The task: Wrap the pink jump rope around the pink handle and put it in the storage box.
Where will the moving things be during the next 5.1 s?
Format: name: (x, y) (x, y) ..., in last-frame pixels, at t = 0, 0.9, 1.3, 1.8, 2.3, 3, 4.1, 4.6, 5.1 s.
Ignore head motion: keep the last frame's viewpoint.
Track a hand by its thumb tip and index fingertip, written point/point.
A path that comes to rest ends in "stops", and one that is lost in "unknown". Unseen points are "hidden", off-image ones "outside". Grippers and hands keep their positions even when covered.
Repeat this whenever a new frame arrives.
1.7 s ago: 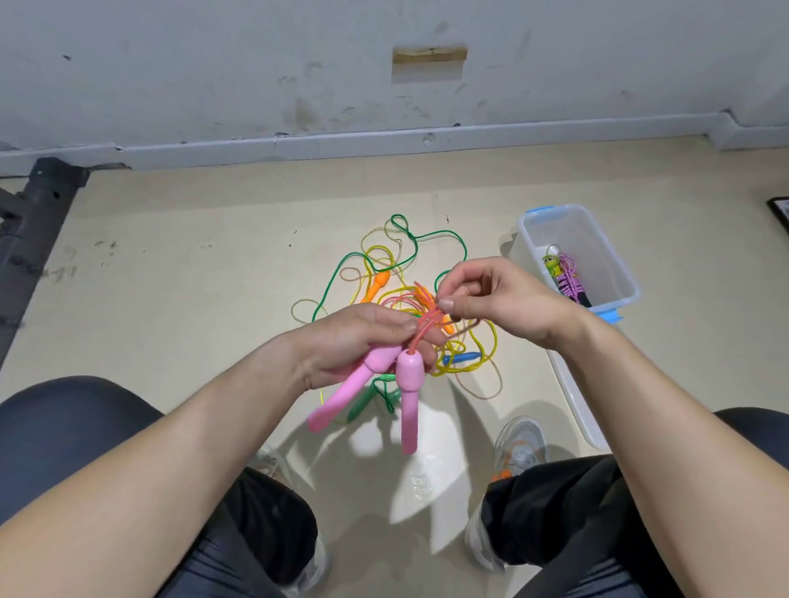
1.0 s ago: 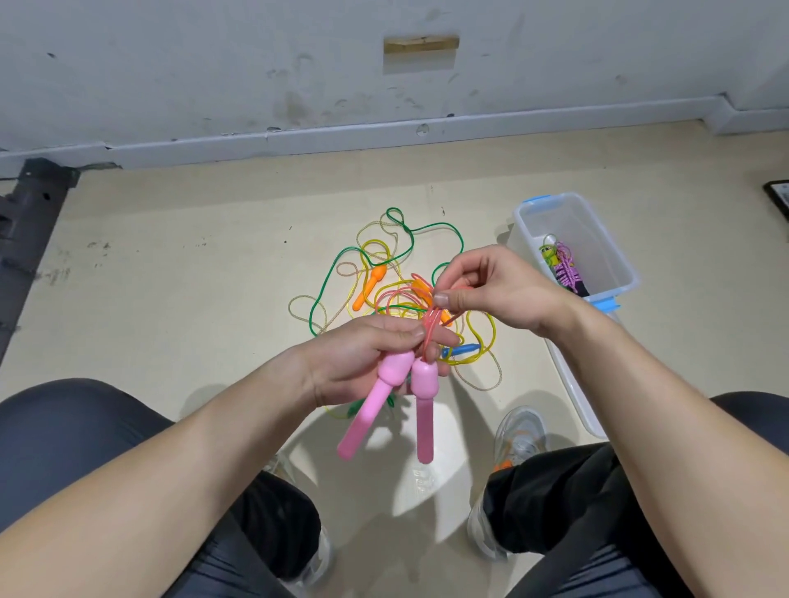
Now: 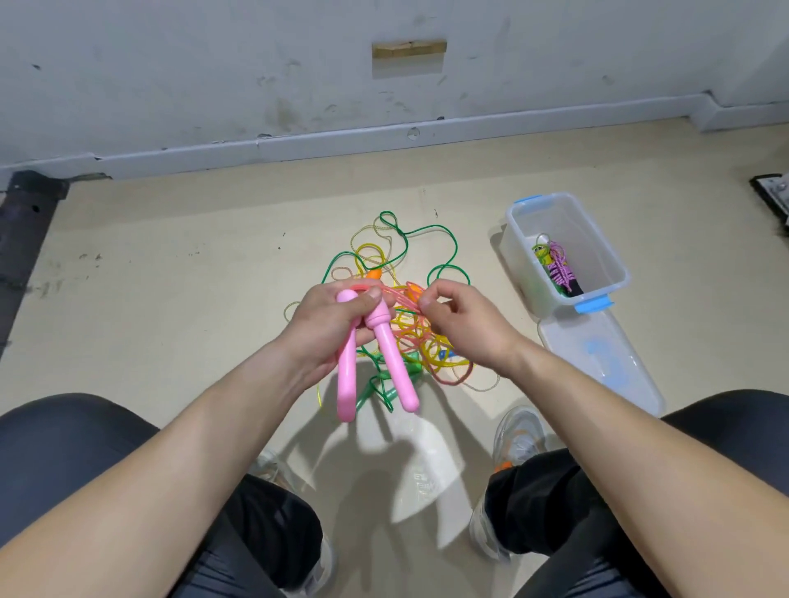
pink jump rope: (376, 333) (373, 347) (373, 350) (379, 339) (381, 329) (378, 330) (397, 337) (375, 296) (366, 272)
left hand: (377, 294)/(383, 291) (382, 300)/(365, 301) (366, 302)/(360, 293) (358, 299)/(350, 286) (356, 295)/(371, 297) (387, 299)/(393, 312) (390, 311)/(393, 300) (365, 267)/(360, 259) (340, 255)/(340, 252)
right hand: (421, 300)/(425, 316) (383, 329)/(392, 342) (380, 330)/(388, 328) (386, 329)/(394, 334) (395, 317)/(401, 314) (392, 327)/(398, 321) (414, 300)/(448, 335) (392, 316)/(393, 310) (381, 316)/(356, 284)

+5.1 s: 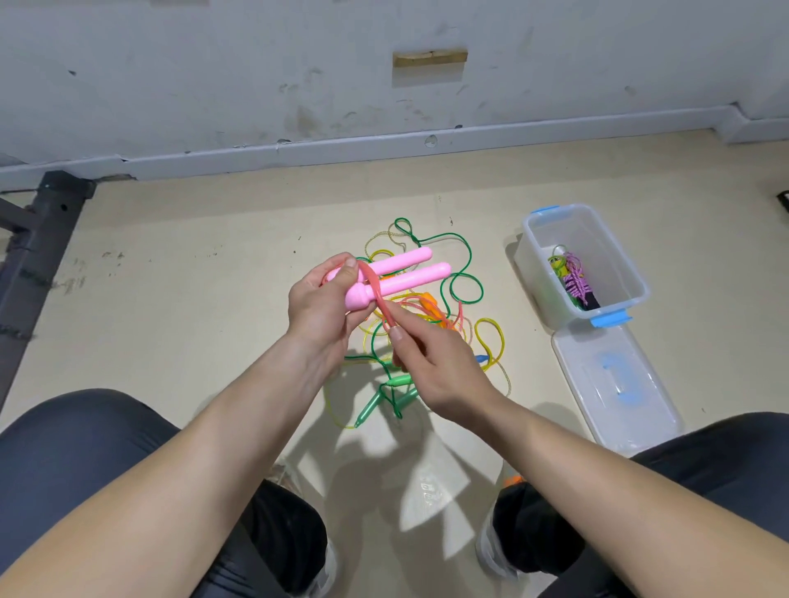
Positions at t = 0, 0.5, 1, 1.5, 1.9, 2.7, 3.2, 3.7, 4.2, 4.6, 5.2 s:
pink jump rope: (382, 281) (403, 303) (420, 363) (418, 369) (415, 374) (402, 372) (402, 374) (404, 369) (401, 365) stops
left hand: (357, 263)/(357, 260) (381, 272)/(394, 270) (425, 334)/(426, 320) (421, 338)/(421, 326) (427, 353)/(425, 316) (425, 347)/(415, 322) (419, 352)/(415, 346) (417, 349)/(418, 326) (419, 345)/(416, 322) (416, 344)/(412, 323) (420, 351)/(412, 333)
right hand: (396, 326)/(372, 294) (416, 337)/(443, 348) (437, 324)/(435, 326) (429, 334)/(421, 342) (412, 340)/(423, 346) (421, 330)/(425, 343) (426, 332)/(433, 341) (430, 325)/(426, 314) (435, 325)/(427, 320) (423, 329)/(411, 331) (416, 332)/(406, 333)

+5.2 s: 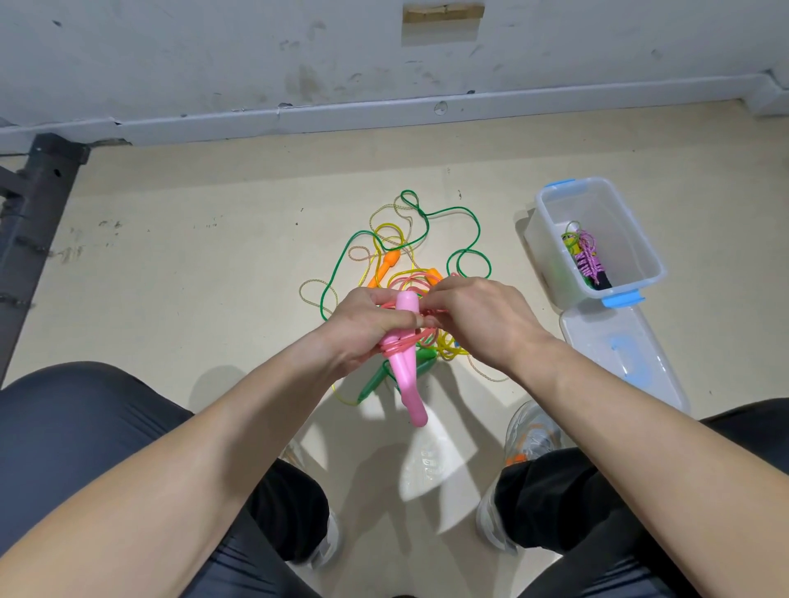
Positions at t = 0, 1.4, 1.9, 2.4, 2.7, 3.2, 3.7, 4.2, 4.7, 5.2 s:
pink jump rope: (403, 345) (403, 352) (405, 334) (410, 320) (407, 324) (410, 338) (421, 357) (429, 358) (430, 354) (424, 353)
left hand: (428, 327)/(420, 308) (421, 331)/(431, 327) (426, 315)/(420, 301) (419, 285)/(429, 275) (434, 294)/(438, 284) (433, 302)/(434, 296) (424, 316)/(417, 304) (427, 328)/(413, 320) (433, 337)/(428, 321) (427, 336)/(418, 330)
right hand: (424, 308)/(413, 309) (426, 342)/(431, 332) (429, 313)/(430, 304) (432, 292)/(442, 268) (436, 296)/(444, 267) (437, 306)/(448, 273) (437, 316)/(442, 290) (435, 325)/(439, 325) (442, 331)/(448, 325) (437, 324)/(453, 298)

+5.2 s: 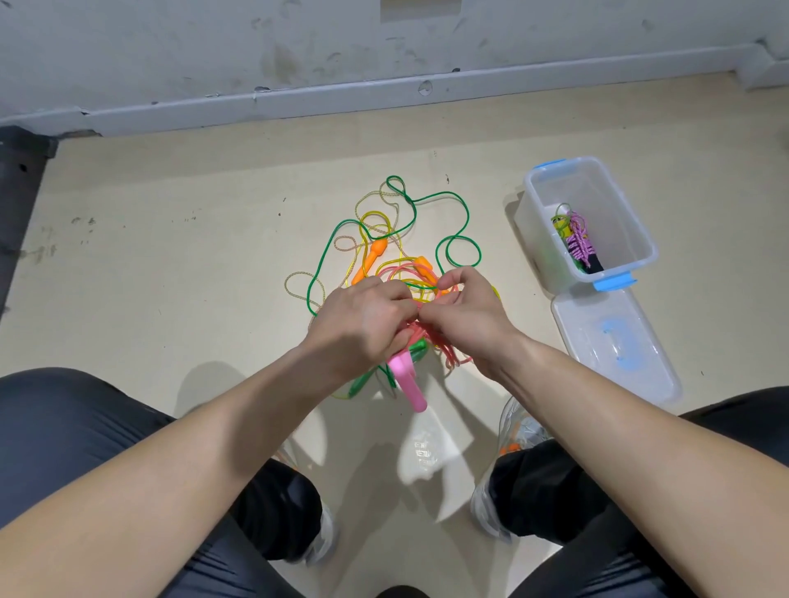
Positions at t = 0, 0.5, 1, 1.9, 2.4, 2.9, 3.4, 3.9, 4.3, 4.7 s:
pink jump rope: (409, 348) (399, 360) (402, 357) (402, 345) (408, 337) (414, 331) (408, 335) (410, 333) (415, 330) (417, 320)
left hand: (412, 330)/(403, 323) (406, 339)/(397, 337) (404, 337)/(402, 329) (405, 318)/(408, 311) (402, 302)/(414, 302) (399, 296)/(402, 295) (391, 293)/(400, 288) (401, 279)/(408, 280) (408, 289)/(411, 285) (392, 279)/(402, 276)
right hand: (422, 317)/(438, 289) (420, 334)/(429, 302) (421, 322)/(425, 297) (418, 314)/(423, 290) (421, 304)/(416, 289) (426, 297)/(411, 311) (420, 298)/(412, 315) (418, 301)/(409, 299) (427, 289)/(427, 313) (429, 274)/(428, 297)

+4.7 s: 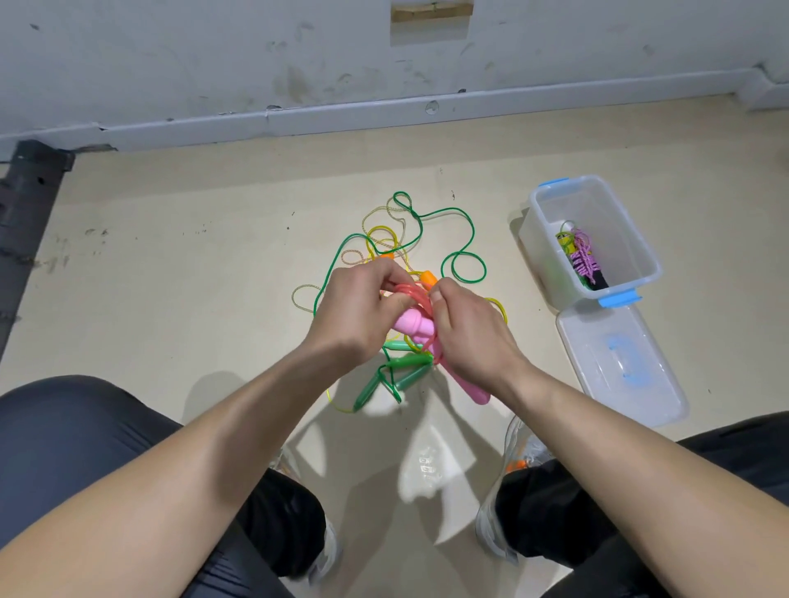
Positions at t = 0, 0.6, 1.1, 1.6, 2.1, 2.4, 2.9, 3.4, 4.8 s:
pink jump rope: (427, 335) (429, 342) (432, 339) (427, 348) (435, 331) (437, 350) (442, 338) (433, 342) (460, 328)
left hand: (403, 295)/(412, 292) (431, 323)/(412, 324) (427, 302)/(404, 326) (412, 285)/(404, 324) (376, 250)/(384, 282) (414, 314)/(413, 283) (398, 241)/(385, 280) (380, 290)/(383, 293) (334, 234)/(345, 246)
right hand: (439, 290)/(437, 313) (429, 305)/(438, 323) (436, 306)/(445, 323) (424, 305)/(432, 325) (443, 293)/(453, 319) (433, 314)/(445, 338) (455, 309)/(463, 334) (445, 301)/(452, 326) (477, 296)/(482, 324)

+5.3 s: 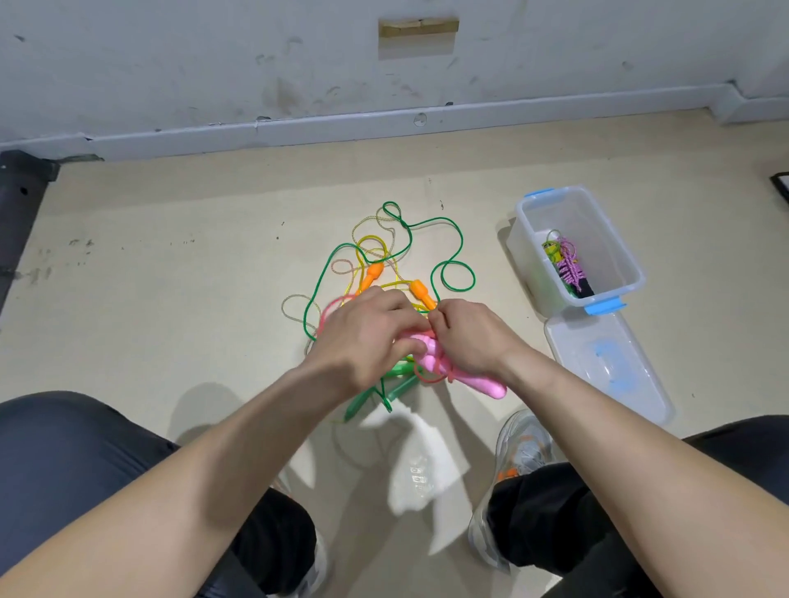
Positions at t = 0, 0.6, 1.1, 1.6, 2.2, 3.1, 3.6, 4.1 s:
pink jump rope: (436, 358) (435, 351) (460, 327) (449, 330) (452, 320) (464, 313) (471, 309) (432, 322)
left hand: (427, 343)/(428, 329) (385, 330)/(406, 321) (304, 255)/(321, 253) (425, 322)/(418, 287) (392, 295)/(392, 290) (388, 294)/(389, 290) (359, 312)/(360, 318) (429, 285)/(433, 323)
right hand: (437, 314)/(440, 335) (446, 309)/(449, 333) (486, 294)/(487, 324) (463, 294)/(466, 317) (472, 284)/(473, 314) (497, 284)/(489, 307) (499, 281)/(494, 298) (441, 259)/(439, 288)

